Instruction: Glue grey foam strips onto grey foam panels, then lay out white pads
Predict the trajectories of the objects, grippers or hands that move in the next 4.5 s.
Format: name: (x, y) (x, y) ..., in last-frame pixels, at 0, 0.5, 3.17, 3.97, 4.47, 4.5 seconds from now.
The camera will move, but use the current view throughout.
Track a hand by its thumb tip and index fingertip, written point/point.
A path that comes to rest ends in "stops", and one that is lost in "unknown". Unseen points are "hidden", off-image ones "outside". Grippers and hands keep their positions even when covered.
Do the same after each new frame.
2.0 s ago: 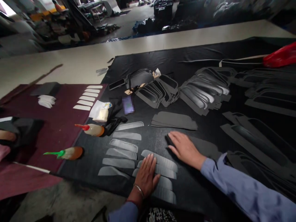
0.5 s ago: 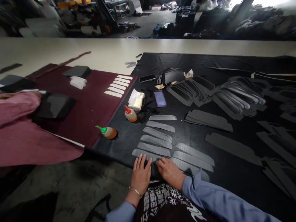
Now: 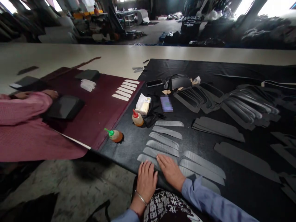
glue bottle with green nozzle: (116, 136) (116, 136) (115, 136) (176, 156) (244, 179) (245, 179)
left hand: (154, 172)/(155, 165) (155, 165)/(157, 153) (119, 136)/(113, 133) (176, 162)/(168, 150) (203, 181)/(203, 170) (203, 181)/(203, 170)
right hand: (162, 166)/(156, 158) (162, 165)/(155, 158) (161, 165)/(162, 169) (192, 166)/(179, 151) (251, 178)/(237, 170) (251, 177)/(238, 170)

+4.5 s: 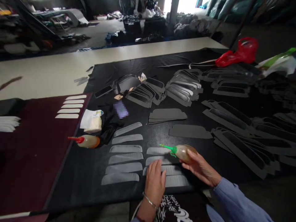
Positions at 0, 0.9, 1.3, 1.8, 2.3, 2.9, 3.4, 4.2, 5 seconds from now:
glue bottle with green nozzle: (185, 153) (181, 157) (182, 155) (184, 146) (170, 147) (164, 149) (162, 149) (168, 146) (189, 148)
left hand: (162, 171)/(162, 160) (181, 157)/(177, 150) (177, 153)/(178, 149) (163, 161)/(161, 151) (165, 161)/(161, 152) (165, 161)/(161, 152) (164, 161)/(161, 152) (164, 161)/(162, 152) (163, 161)/(166, 152)
right hand: (186, 151)/(182, 147) (182, 148)/(176, 161) (180, 164)/(181, 146) (184, 146)/(183, 140) (170, 151)/(167, 141) (166, 152)/(162, 145) (163, 152)/(160, 146) (169, 150)/(165, 143) (188, 151)/(186, 145)

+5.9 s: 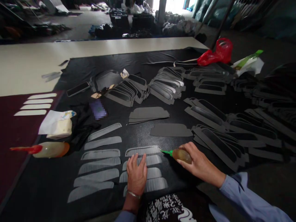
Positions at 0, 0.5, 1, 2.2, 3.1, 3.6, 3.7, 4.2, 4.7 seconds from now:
glue bottle with green nozzle: (181, 155) (178, 152) (144, 166) (162, 162) (183, 168) (164, 166) (158, 169) (136, 181) (144, 175)
left hand: (142, 164)/(145, 155) (144, 163)/(141, 158) (140, 178)/(140, 169) (142, 177)/(141, 168) (143, 177)/(141, 168) (144, 177)/(140, 170) (143, 180)/(139, 172) (137, 193)/(137, 183) (139, 191)/(138, 180)
right hand: (180, 160)/(179, 152) (175, 154)/(177, 147) (144, 171)/(141, 161) (161, 166)/(159, 158) (180, 172)/(179, 163) (160, 171)/(162, 160) (155, 173)/(156, 162) (136, 187)/(133, 176) (144, 181)/(141, 171)

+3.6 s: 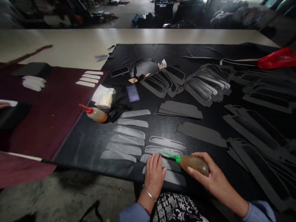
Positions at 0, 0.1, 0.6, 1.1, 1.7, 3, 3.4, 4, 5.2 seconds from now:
glue bottle with green nozzle: (193, 165) (186, 164) (161, 165) (170, 164) (194, 173) (193, 176) (167, 179) (170, 178) (214, 196)
left hand: (164, 166)/(162, 158) (163, 168)/(161, 160) (156, 176)/(156, 168) (158, 175)/(158, 166) (159, 175)/(160, 167) (162, 180)/(160, 174) (156, 188)/(158, 178) (157, 187)/(160, 178) (167, 190)/(170, 181)
right hand: (189, 167)/(191, 158) (182, 166)/(184, 157) (160, 170)/(158, 160) (168, 169)/(167, 159) (192, 178)/(190, 168) (189, 180)/(189, 168) (166, 184)/(164, 172) (169, 181)/(167, 171) (212, 200)/(208, 186)

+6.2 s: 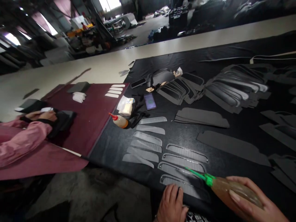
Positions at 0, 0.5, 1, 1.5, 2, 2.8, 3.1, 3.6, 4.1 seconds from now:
glue bottle with green nozzle: (234, 193) (188, 167) (169, 143) (158, 126) (150, 121) (154, 120) (160, 120) (170, 121) (176, 125)
left hand: (189, 208)/(183, 191) (142, 153)/(142, 146) (145, 137)/(146, 131) (148, 133)/(147, 127) (149, 133)/(148, 125) stops
right hand: (230, 191)/(226, 183) (187, 161)/(188, 158) (166, 139)/(172, 138) (154, 124)/(161, 123) (147, 122)/(151, 118) (152, 121)/(155, 117) (157, 121)/(160, 118) (167, 121)/(171, 118) (172, 125)/(178, 123)

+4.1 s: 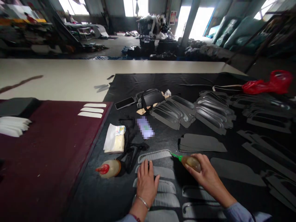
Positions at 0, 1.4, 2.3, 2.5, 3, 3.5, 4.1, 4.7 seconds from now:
glue bottle with green nozzle: (191, 163) (157, 172) (176, 178) (169, 177) (177, 178) (191, 182) (201, 194) (202, 191)
left hand: (155, 173)/(151, 162) (160, 189)/(153, 174) (158, 188)/(154, 174) (158, 188)/(155, 174) (159, 187)/(156, 173) (157, 186)/(155, 173) (158, 186)/(156, 173) (157, 181)/(153, 173)
right hand: (188, 164)/(190, 158) (156, 176)/(154, 167) (174, 182)/(173, 173) (167, 180)/(167, 172) (175, 181)/(174, 174) (188, 186)/(187, 177) (199, 198)/(198, 189) (201, 190)/(200, 182)

